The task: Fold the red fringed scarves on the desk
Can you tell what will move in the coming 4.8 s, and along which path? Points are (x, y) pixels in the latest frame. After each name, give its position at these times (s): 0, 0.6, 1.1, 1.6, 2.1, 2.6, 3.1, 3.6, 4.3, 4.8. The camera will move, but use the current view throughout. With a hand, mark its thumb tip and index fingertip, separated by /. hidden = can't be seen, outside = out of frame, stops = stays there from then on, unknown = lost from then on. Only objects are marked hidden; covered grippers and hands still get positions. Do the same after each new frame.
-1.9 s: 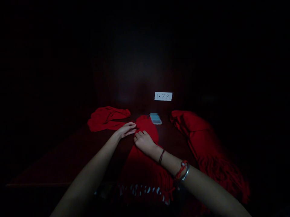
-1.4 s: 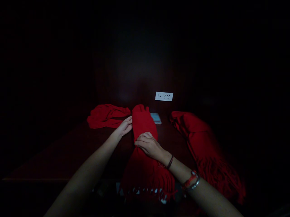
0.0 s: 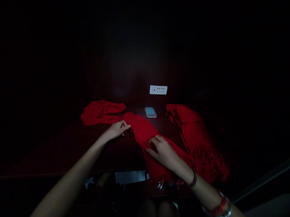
red fringed scarf: (152, 143) (152, 141) (154, 142) (154, 145) (154, 146) (153, 149) (153, 150) (149, 148) (148, 149) (145, 147)
left hand: (131, 129)/(127, 128) (132, 127)/(127, 124) (134, 122)/(133, 119) (137, 114)/(138, 114) (140, 114)/(140, 116) (143, 141)/(143, 128) (139, 138)/(142, 136) (135, 138)/(137, 137) (135, 138)/(136, 135) (133, 134)/(136, 130)
right hand: (149, 149)/(149, 143) (151, 152)/(145, 149) (154, 150)/(148, 148) (156, 144)/(156, 141) (164, 147)/(160, 142) (157, 143)/(151, 136) (157, 134)/(151, 127) (157, 133)/(155, 132) (156, 134)/(154, 129) (157, 132)/(154, 130)

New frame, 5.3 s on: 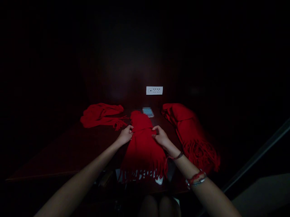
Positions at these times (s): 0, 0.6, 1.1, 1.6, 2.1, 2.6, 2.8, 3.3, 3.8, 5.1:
red fringed scarf: (144, 146) (147, 148) (150, 148) (148, 143) (151, 139) (150, 141) (148, 146) (149, 147) (149, 148) (147, 146)
left hand: (130, 134)/(133, 131) (135, 122)/(135, 121) (135, 120)/(134, 120) (129, 120)/(130, 119) (134, 138)/(135, 134) (129, 133)/(133, 130) (136, 132)/(140, 127) (149, 125)/(151, 125) (133, 117)/(134, 117) (132, 123)/(130, 124)
right hand: (155, 136)/(154, 131) (153, 130)/(152, 125) (157, 133)/(154, 127) (156, 129)/(151, 126) (139, 146)/(140, 143) (141, 146)/(140, 146) (154, 135)/(153, 131) (158, 137)/(155, 135) (151, 121)/(150, 121) (141, 138)/(138, 129)

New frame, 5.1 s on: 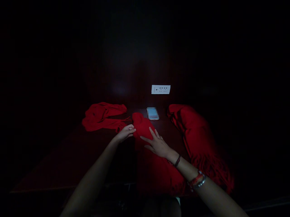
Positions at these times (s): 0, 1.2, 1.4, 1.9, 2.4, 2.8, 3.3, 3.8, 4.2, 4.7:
red fringed scarf: (152, 156) (151, 156) (150, 156) (154, 157) (151, 147) (151, 145) (147, 143) (147, 138) (145, 138) (145, 139)
left hand: (136, 130)/(134, 130) (135, 133)/(135, 131) (135, 134)/(135, 131) (132, 133)/(133, 128) (138, 119)/(138, 114) (136, 115)/(136, 115) (135, 111)/(135, 110) (141, 106)/(139, 105) (136, 105)/(137, 106) (140, 108)/(139, 105)
right hand: (145, 147)/(142, 136) (160, 149)/(157, 141) (161, 150)/(156, 146) (164, 144)/(160, 141) unknown

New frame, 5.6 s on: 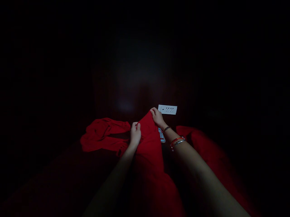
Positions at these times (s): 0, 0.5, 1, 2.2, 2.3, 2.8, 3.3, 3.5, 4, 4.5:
red fringed scarf: (150, 164) (153, 171) (156, 184) (155, 201) (155, 200) (158, 201) (156, 198) stops
left hand: (139, 124)/(140, 125) (136, 139)/(137, 134) (138, 142)/(138, 136) (136, 157)/(138, 149) (136, 156)/(137, 150) (138, 154)/(136, 153) (134, 149)/(133, 152) (133, 149)/(133, 153) (139, 162)/(138, 149) (142, 153)/(139, 155)
right hand: (151, 110)/(149, 112) (142, 135)/(142, 131) unknown

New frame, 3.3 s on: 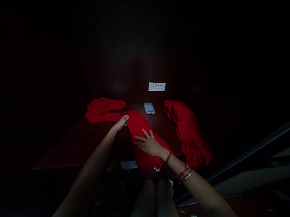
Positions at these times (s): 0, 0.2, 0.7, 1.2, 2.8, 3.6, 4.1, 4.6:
red fringed scarf: (146, 142) (146, 141) (146, 141) (146, 142) (183, 128) (186, 130) (192, 131) (193, 126)
left hand: (130, 118)/(129, 120) (129, 118)/(129, 120) (134, 124)/(132, 117) (136, 118)/(134, 120) (179, 100)/(171, 99) unknown
right hand: (139, 147)/(133, 143) (140, 145)/(135, 138) (150, 132)/(151, 123) (143, 121)/(143, 120) (185, 100)/(185, 98) (186, 103)/(189, 99) (195, 141)/(192, 139) (178, 131)/(181, 133)

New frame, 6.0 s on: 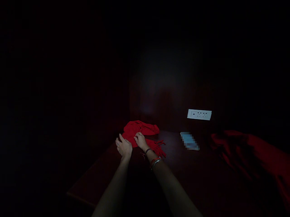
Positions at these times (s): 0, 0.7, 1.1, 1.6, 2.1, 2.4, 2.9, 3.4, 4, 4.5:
red fringed scarf: (138, 133) (166, 144) (164, 142) (171, 159) (186, 166) (197, 172) (180, 162) (177, 162) (171, 152) (173, 156)
left hand: (125, 139)/(120, 134) (154, 145)/(153, 141) (139, 129)/(140, 129) (167, 151)/(167, 142) (141, 143)/(137, 142) (171, 157)/(172, 147) (140, 140)/(140, 134) (155, 148)/(156, 146) (168, 156)/(169, 151) (175, 159)/(175, 158)
right hand: (135, 137)/(135, 137) (192, 156)/(193, 145) (205, 148)/(201, 147) (192, 164)/(187, 153) unknown

